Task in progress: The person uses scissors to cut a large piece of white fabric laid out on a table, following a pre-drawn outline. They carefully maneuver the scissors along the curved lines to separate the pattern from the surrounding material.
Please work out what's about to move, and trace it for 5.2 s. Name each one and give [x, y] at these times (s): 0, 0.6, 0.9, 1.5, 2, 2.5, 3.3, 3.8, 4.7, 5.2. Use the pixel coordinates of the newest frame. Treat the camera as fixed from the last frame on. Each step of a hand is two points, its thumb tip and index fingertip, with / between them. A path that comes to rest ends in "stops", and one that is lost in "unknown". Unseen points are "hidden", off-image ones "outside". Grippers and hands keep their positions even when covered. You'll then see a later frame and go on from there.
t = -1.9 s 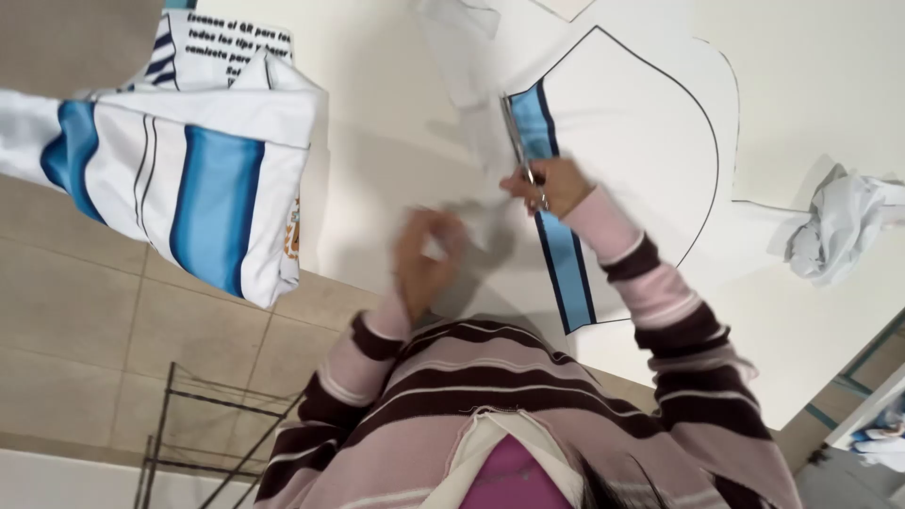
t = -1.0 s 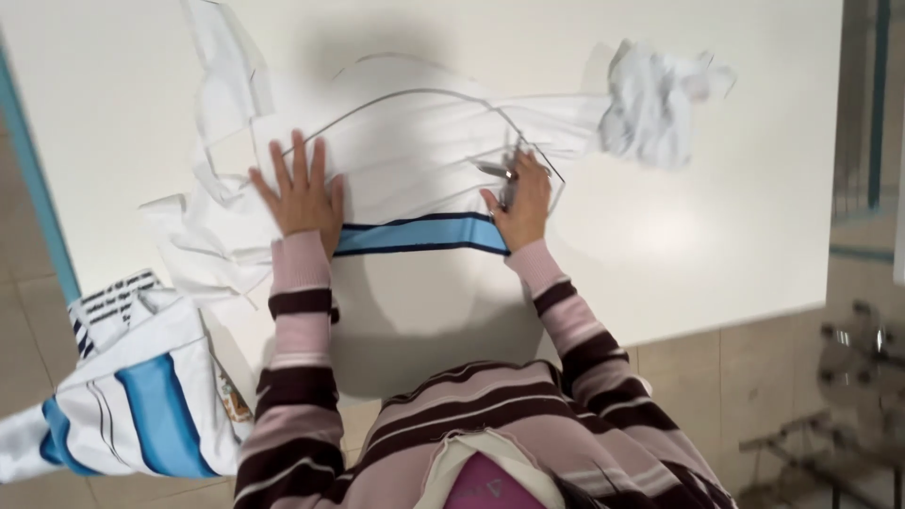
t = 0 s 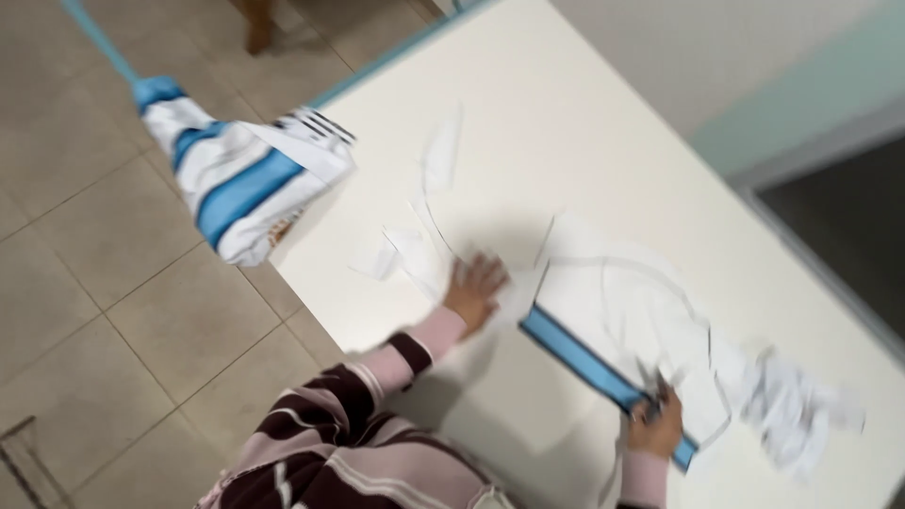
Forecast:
metal scissors: [655, 396] outside outside [505, 438] [514, 435] [520, 431] [519, 437] [528, 429] [544, 428] [548, 429]
white fabric with blue stripe and black outline: [629, 339] [684, 424] [653, 407] stops
left hand: [497, 308]/[508, 275] [504, 385]/[511, 348] [504, 399]/[524, 359] [505, 405]/[526, 372] [505, 407]/[525, 369] [508, 408]/[526, 369] [507, 411]/[524, 371] [506, 412]/[526, 370] [511, 405]/[533, 377] [513, 406]/[534, 377]
right hand: [645, 401]/[666, 383] outside outside [488, 441]/[485, 445] [493, 427]/[489, 441] [497, 423]/[492, 440] [493, 434]/[490, 451] [507, 424]/[499, 441] [525, 439]/[521, 452] [524, 438]/[530, 455]

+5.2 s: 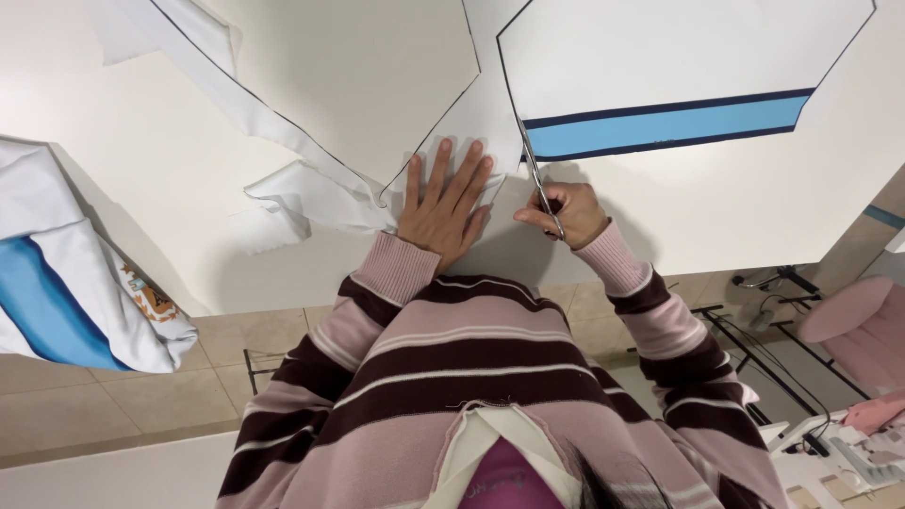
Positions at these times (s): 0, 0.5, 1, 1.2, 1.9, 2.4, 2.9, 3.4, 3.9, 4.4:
metal scissors: [537, 178] [539, 168] [541, 160] [541, 157] [538, 136] [541, 127] [544, 116] [541, 98] [540, 108] [634, 145]
white fabric with blue stripe and black outline: [665, 57] [665, 57] [665, 57] [665, 57] [665, 57] [665, 57] [665, 57] [665, 57] [665, 57] [737, 61]
left hand: [484, 205]/[486, 156] [486, 208]/[486, 156] [487, 208]/[486, 157] [489, 207]/[488, 155] [488, 208]/[487, 155] [493, 210]/[491, 155] [494, 209]/[495, 156] [495, 211]/[497, 158] [485, 204]/[493, 164] [513, 29]/outside
right hand: [517, 215]/[533, 220] [525, 211]/[535, 215] [523, 197]/[537, 203] [524, 198]/[538, 206] [519, 177]/[534, 183] [523, 167]/[537, 177] [523, 159]/[546, 170] [521, 134]/[534, 145] [520, 140]/[533, 151] [598, 163]/[630, 135]

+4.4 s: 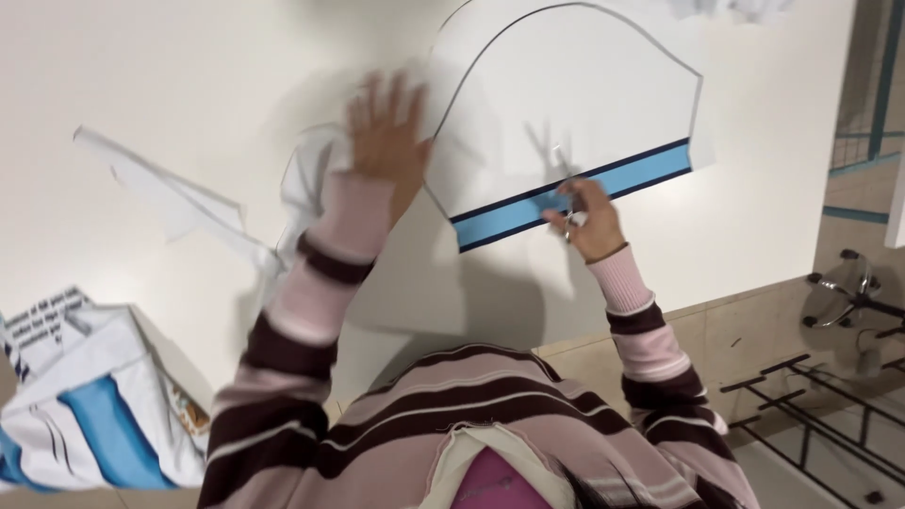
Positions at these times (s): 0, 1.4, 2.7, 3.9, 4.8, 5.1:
metal scissors: [568, 195] [627, 118] [513, 324] [496, 295] [493, 280] [495, 280]
white fabric with blue stripe and black outline: [566, 120] [532, 126] [474, 190] [487, 197] [487, 190] [488, 188]
left hand: [432, 138]/[419, 84] [472, 211]/[458, 157] [447, 309]/[453, 286] [446, 295]/[457, 280] stops
right hand: [544, 216]/[564, 188] [600, 136]/[628, 99] [509, 345]/[510, 331] [488, 322]/[502, 321] [486, 306]/[495, 308] [488, 308]/[501, 309]

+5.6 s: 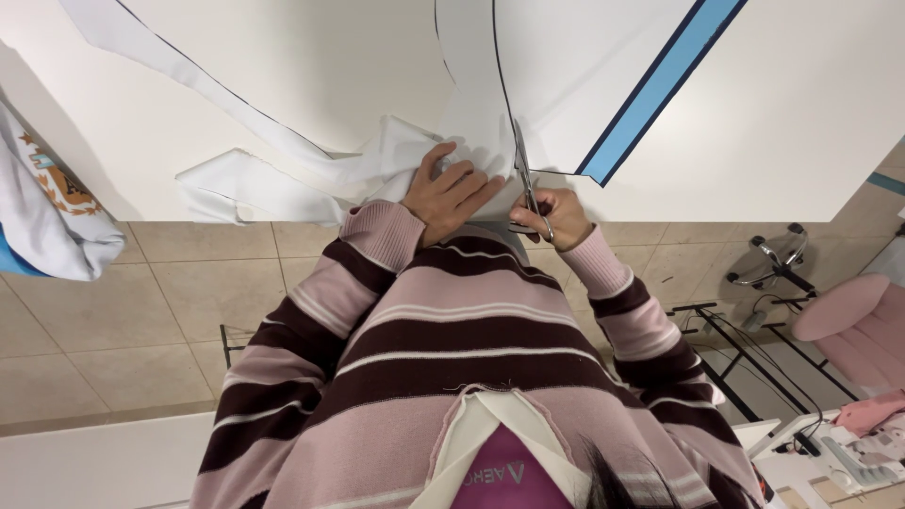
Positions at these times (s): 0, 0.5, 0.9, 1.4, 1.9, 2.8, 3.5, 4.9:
metal scissors: [527, 181] [528, 168] [532, 162] [531, 152] [532, 141] [528, 123] [528, 118] [577, 170]
white fabric with blue stripe and black outline: [591, 48] [590, 41] [596, 38] [600, 33] [604, 23] [608, 17] [613, 11] [592, 13]
left hand: [475, 191]/[499, 175] [477, 190]/[499, 174] [479, 191]/[502, 176] [479, 190]/[503, 176] [481, 193]/[503, 176] [482, 194]/[505, 179] [485, 195]/[508, 181] [410, 85]/[415, 15]
right hand: [511, 213]/[519, 221] [511, 202]/[523, 209] [515, 197]/[526, 204] [512, 187]/[524, 193] [515, 179]/[526, 185] [508, 159]/[519, 168] [507, 150]/[519, 161] [538, 193]/[574, 169]

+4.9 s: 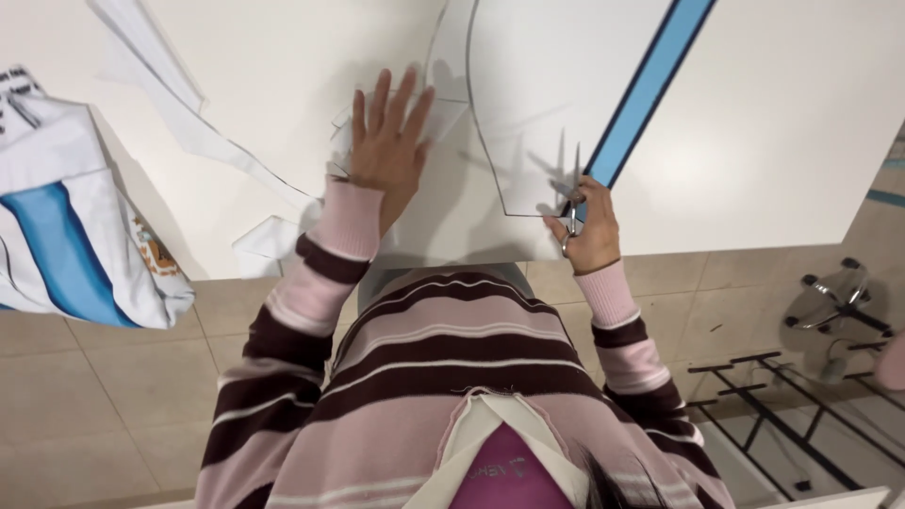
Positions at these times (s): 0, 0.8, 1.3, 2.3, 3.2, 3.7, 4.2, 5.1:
metal scissors: [574, 195] [515, 227] [598, 202] [506, 237] [523, 247] [516, 221] [512, 213] [504, 195]
white fabric with blue stripe and black outline: [559, 64] [531, 86] [575, 85] [553, 110] [559, 107] [568, 97] [565, 87] [570, 79]
left hand: [414, 139]/[412, 86] [427, 183]/[433, 143] unknown
right hand: [542, 220]/[571, 194] [502, 241]/[512, 218] [575, 216]/[610, 200] [500, 263]/[500, 254] [516, 277]/[523, 273] [505, 245]/[513, 242] [498, 239]/[517, 241] [485, 219]/[500, 223]

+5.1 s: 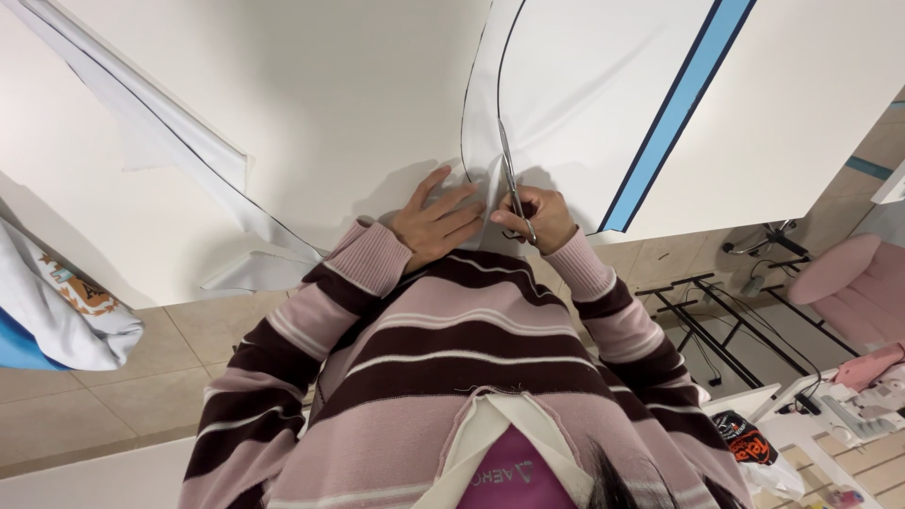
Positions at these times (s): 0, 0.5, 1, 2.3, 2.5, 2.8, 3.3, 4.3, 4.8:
metal scissors: [513, 189] [512, 185] [509, 165] [592, 194] [555, 205] [606, 174] [607, 213] [520, 234] [517, 200]
white fabric with blue stripe and black outline: [600, 71] [604, 69] [608, 70] [585, 70] [552, 61] [575, 49] [583, 104] [620, 93] [629, 95]
left hand: [467, 223]/[476, 214] [471, 222]/[479, 214] [469, 227]/[480, 222] outside outside outside [528, 41]/outside [481, 168]/[482, 151] [488, 175]/[493, 166]
right hand: [493, 216]/[507, 219] [492, 215]/[506, 221] [488, 198]/[495, 204] [558, 209]/[598, 193] [516, 219]/[561, 197] [576, 180]/[625, 164] [580, 217]/[619, 206] [508, 252]/[509, 243] [502, 220]/[505, 215]

